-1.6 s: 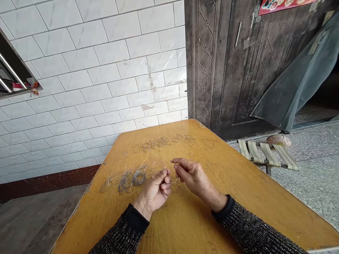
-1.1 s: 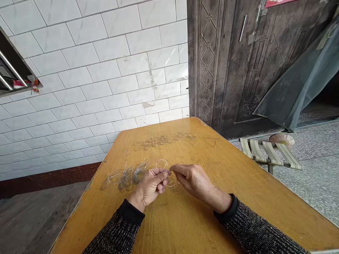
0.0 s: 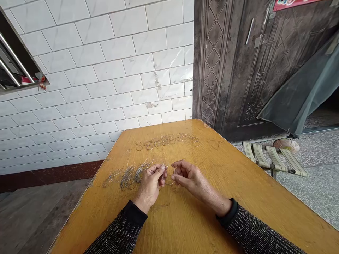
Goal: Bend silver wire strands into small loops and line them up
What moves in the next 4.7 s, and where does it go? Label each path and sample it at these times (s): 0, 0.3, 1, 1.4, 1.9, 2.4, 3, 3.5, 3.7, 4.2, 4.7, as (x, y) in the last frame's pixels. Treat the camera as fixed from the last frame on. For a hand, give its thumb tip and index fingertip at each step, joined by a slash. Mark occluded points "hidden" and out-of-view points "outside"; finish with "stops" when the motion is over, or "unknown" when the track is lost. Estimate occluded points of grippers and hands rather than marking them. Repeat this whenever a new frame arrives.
thin silver wire strand: (169, 174) (170, 175) (174, 173) (177, 175) (171, 181) (167, 172) (167, 172) (167, 172) (168, 172) (168, 174) (168, 175)
left hand: (166, 167)/(166, 171) (166, 167)/(167, 170) (170, 171)/(170, 168) (169, 170)/(172, 174) (171, 174)/(169, 176) (166, 167)/(164, 168) (168, 168)/(165, 170) (166, 167)/(164, 169) (166, 166)/(165, 169) (170, 169)/(159, 172) (170, 170)/(163, 173)
right hand: (172, 176)/(172, 169) (172, 178)/(171, 170) (177, 167)/(175, 165) (181, 171)/(177, 171) (179, 167)/(179, 167) (167, 178)/(170, 175) (168, 178)/(170, 181) (169, 179)/(169, 179) (172, 181)/(168, 179) (171, 186)/(167, 183) (172, 188)/(169, 186)

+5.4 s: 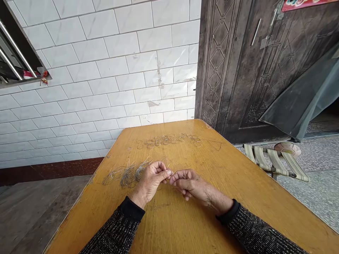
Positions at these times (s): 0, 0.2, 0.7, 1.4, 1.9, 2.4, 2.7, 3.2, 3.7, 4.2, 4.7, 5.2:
thin silver wire strand: (170, 174) (170, 174) (171, 177) (172, 178) (172, 177) (173, 177) (173, 177) (174, 180) (175, 176) stops
left hand: (172, 172)/(165, 172) (172, 172)/(164, 172) (174, 178)/(164, 176) (173, 175)/(166, 174) (173, 175)/(168, 174) (173, 176)/(168, 175) (176, 178)/(169, 176) (176, 176)/(168, 174) (175, 176)/(170, 169) (172, 172)/(171, 170) stops
right hand: (176, 186)/(171, 185) (172, 183)/(172, 185) (171, 187)/(176, 194) (174, 175)/(178, 183) (173, 174)/(178, 182) (175, 169)/(177, 176) (176, 168)/(177, 178) (175, 168)/(176, 179) (176, 167)/(182, 175) (175, 168)/(179, 174) (176, 169)/(180, 175) (174, 171)/(175, 176)

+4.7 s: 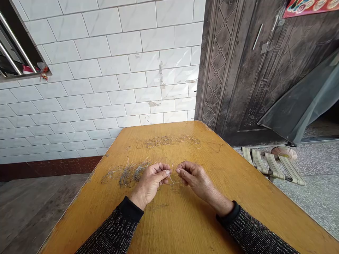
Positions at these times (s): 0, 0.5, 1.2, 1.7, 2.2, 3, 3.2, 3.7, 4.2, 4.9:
thin silver wire strand: (173, 176) (173, 177) (177, 178) (173, 175) (175, 177) (174, 176) (173, 176) (178, 173) (177, 169) (179, 173)
left hand: (172, 172)/(169, 170) (172, 173)/(170, 172) (172, 172)/(169, 171) (173, 175)/(171, 175) (175, 175)/(171, 174) (175, 178)/(173, 176) (175, 179)/(173, 177) (176, 182)/(175, 180) (175, 172)/(175, 176) (173, 171)/(176, 172)

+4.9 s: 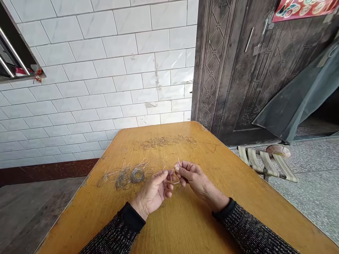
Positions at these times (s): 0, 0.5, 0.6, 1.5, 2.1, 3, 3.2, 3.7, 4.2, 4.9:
thin silver wire strand: (174, 174) (173, 176) (172, 177) (168, 175) (172, 179) (168, 175) (167, 172) (169, 170) (167, 173) (169, 174)
left hand: (169, 172)/(172, 174) (171, 177)/(169, 173) (171, 175)/(168, 173) (168, 174)/(163, 173) (167, 172)/(166, 172) (164, 167)/(162, 167) (163, 168)/(161, 165) (167, 171)/(166, 171) (169, 172)/(166, 173) (172, 175)/(168, 177)
right hand: (174, 167)/(178, 176) (172, 170)/(174, 177) (173, 167)/(174, 175) (168, 173)/(172, 177) (172, 172)/(175, 178) (171, 166)/(173, 171) (171, 168)/(172, 168) (172, 172)/(171, 174) (172, 174)/(171, 176) (169, 172)/(170, 175)

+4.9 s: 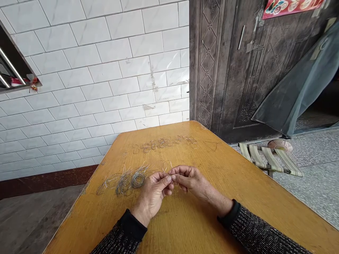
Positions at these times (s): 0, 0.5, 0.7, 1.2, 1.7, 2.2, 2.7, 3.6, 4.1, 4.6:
thin silver wire strand: (171, 177) (174, 182) (174, 183) (173, 181) (171, 182) (171, 183) (172, 183) (174, 185) (173, 185) (165, 177)
left hand: (173, 178)/(170, 180) (170, 175)/(170, 179) (170, 174)/(168, 178) (168, 174)/(166, 177) (166, 175)/(165, 178) (165, 177)/(165, 181) (165, 178)/(165, 182) (165, 174)/(166, 180) (168, 176)/(167, 176) (163, 172)/(155, 171)

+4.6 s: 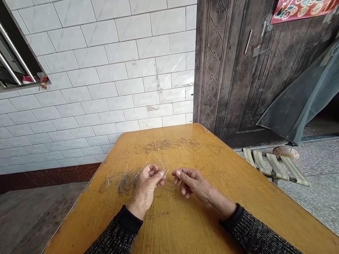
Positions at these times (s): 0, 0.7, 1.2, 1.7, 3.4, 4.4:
thin silver wire strand: (167, 178) (168, 175) (173, 182) (177, 196) (139, 150) hidden
thin silver wire strand: hidden hidden hidden (180, 181) (168, 188) (168, 188)
left hand: (165, 173)/(158, 172) (159, 165)/(163, 166) (161, 167)/(168, 177) (178, 189)/(175, 194) (137, 149)/(135, 149) (159, 172)/(160, 178)
right hand: (175, 172)/(175, 181) (178, 170)/(181, 178) (183, 169)/(181, 175) (181, 174)/(179, 176) unknown

